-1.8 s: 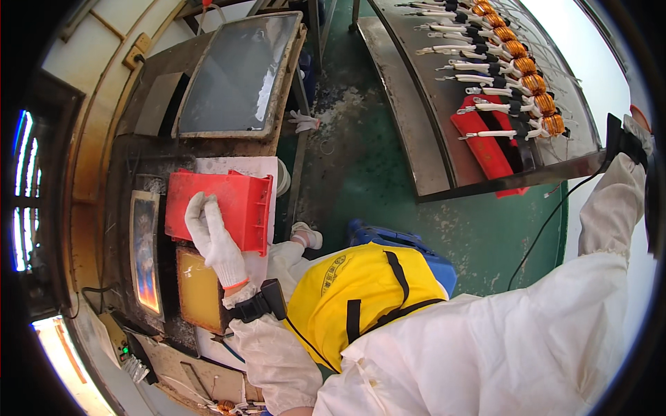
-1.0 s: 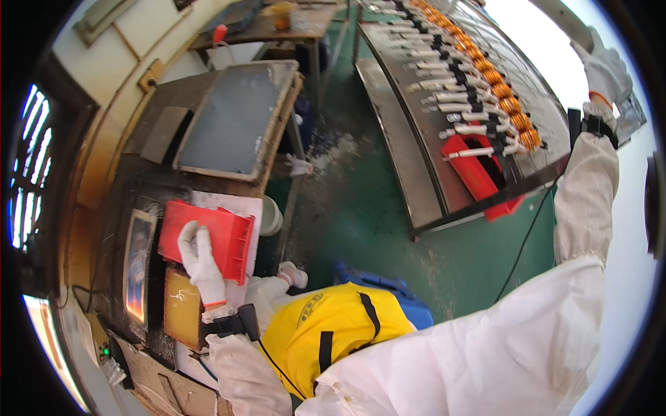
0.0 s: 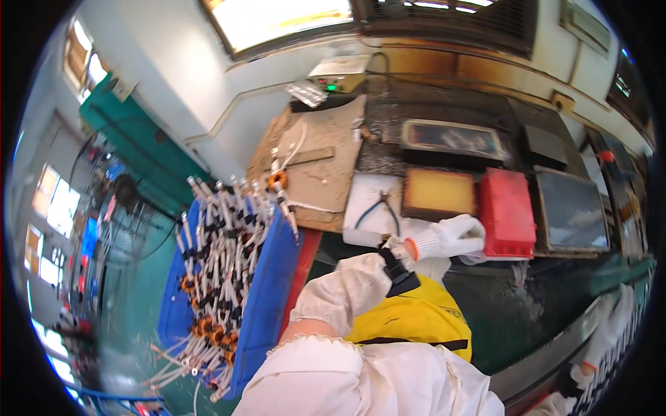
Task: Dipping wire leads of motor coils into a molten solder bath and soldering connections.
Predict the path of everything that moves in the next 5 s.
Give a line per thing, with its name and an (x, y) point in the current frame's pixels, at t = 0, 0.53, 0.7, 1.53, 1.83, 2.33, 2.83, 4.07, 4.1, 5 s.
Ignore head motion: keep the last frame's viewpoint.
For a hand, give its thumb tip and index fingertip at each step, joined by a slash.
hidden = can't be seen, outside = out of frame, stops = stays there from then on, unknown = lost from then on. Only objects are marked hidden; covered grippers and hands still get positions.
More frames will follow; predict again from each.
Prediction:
copper toroidal coil with white sleeved leads: (277, 181) (277, 181) (277, 181) (278, 185) (279, 184) (286, 154) (381, 195) (512, 205) (512, 204) (507, 202)
left hand: (479, 244)/(477, 235) (315, 262)/(312, 256) (324, 233)/(320, 226) (286, 195)/(275, 190) (285, 194)/(272, 191) (300, 162)/(290, 161) (373, 225)/(368, 193) (486, 199)/(489, 188) (486, 199)/(487, 189) (479, 206)/(479, 197)
right hand: (616, 299)/(623, 286) (500, 192)/(495, 189) (503, 191)/(501, 186) unknown

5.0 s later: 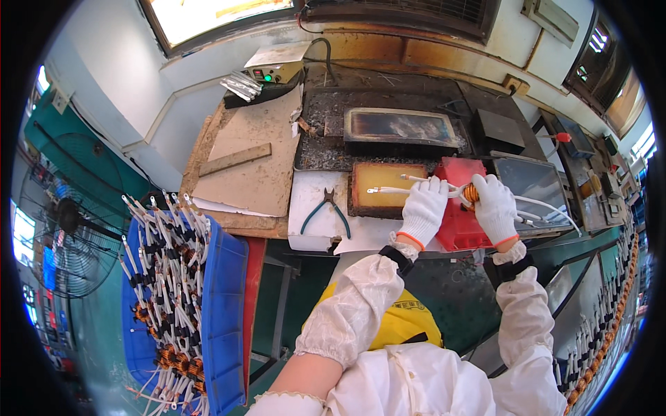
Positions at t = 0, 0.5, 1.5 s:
copper toroidal coil with white sleeved leads: (471, 193) (473, 193) (472, 172)
left hand: (440, 196)/(440, 187) (441, 195)/(440, 187) (300, 227)/(287, 202)
right hand: (481, 198)/(478, 185) (481, 195)/(479, 184) (477, 170)/(472, 162)

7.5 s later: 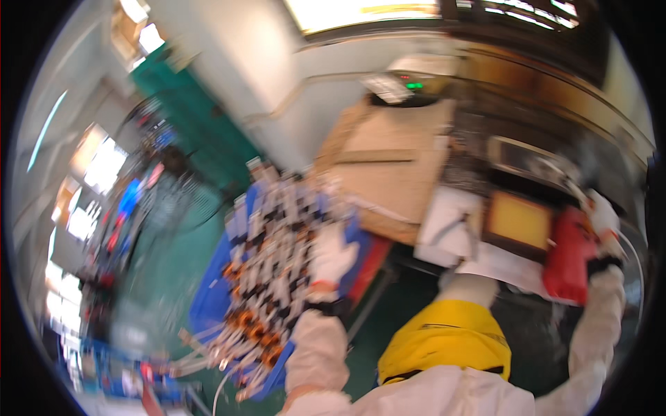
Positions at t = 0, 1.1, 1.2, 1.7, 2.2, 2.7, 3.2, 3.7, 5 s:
copper toroidal coil with white sleeved leads: (590, 206) (590, 226) (593, 230) (599, 261) (599, 273) stops
right hand: (586, 201)/(587, 199) (593, 230)/(594, 219) (594, 236)/(596, 223) (597, 269)/(611, 251) (596, 279)/(613, 267) stops

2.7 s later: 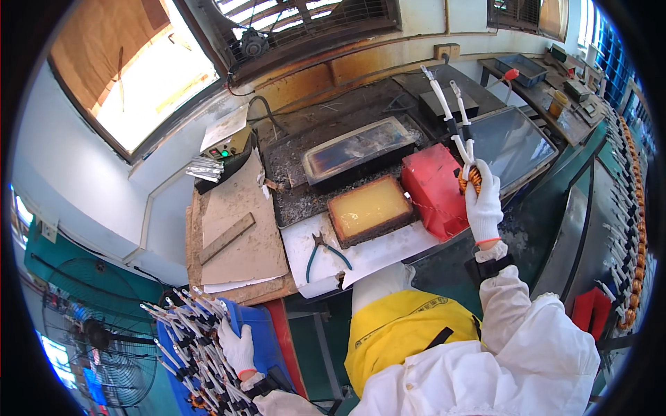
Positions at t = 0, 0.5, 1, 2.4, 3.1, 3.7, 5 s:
copper toroidal coil with white sleeved leads: (471, 180) (471, 181) (471, 180) (471, 180) (471, 180) (471, 180) (540, 220)
right hand: (473, 186)/(480, 162) (472, 186)/(480, 163) (472, 186)/(480, 163) (471, 185)/(480, 162) (471, 186)/(480, 163) (472, 186)/(481, 163) (543, 219)/(542, 204)

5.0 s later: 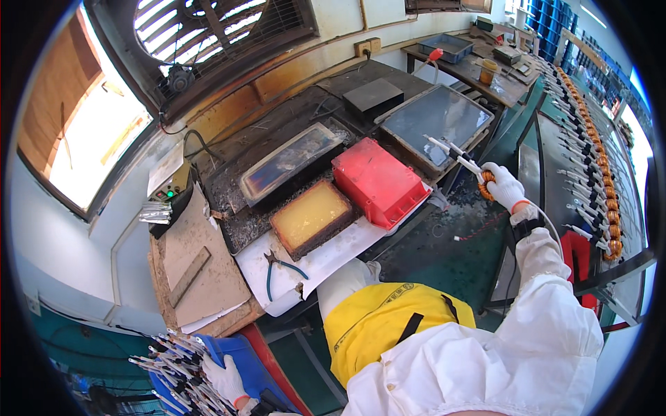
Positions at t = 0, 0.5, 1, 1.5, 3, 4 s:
copper toroidal coil with white sleeved leads: (487, 184) (481, 180) (514, 142) (613, 198) (607, 248) (615, 256)
right hand: (490, 182)/(486, 169) (485, 177)/(480, 166) (516, 143)/(514, 129) (611, 200)/(612, 187) (603, 254)/(606, 246) (608, 253)/(613, 233)

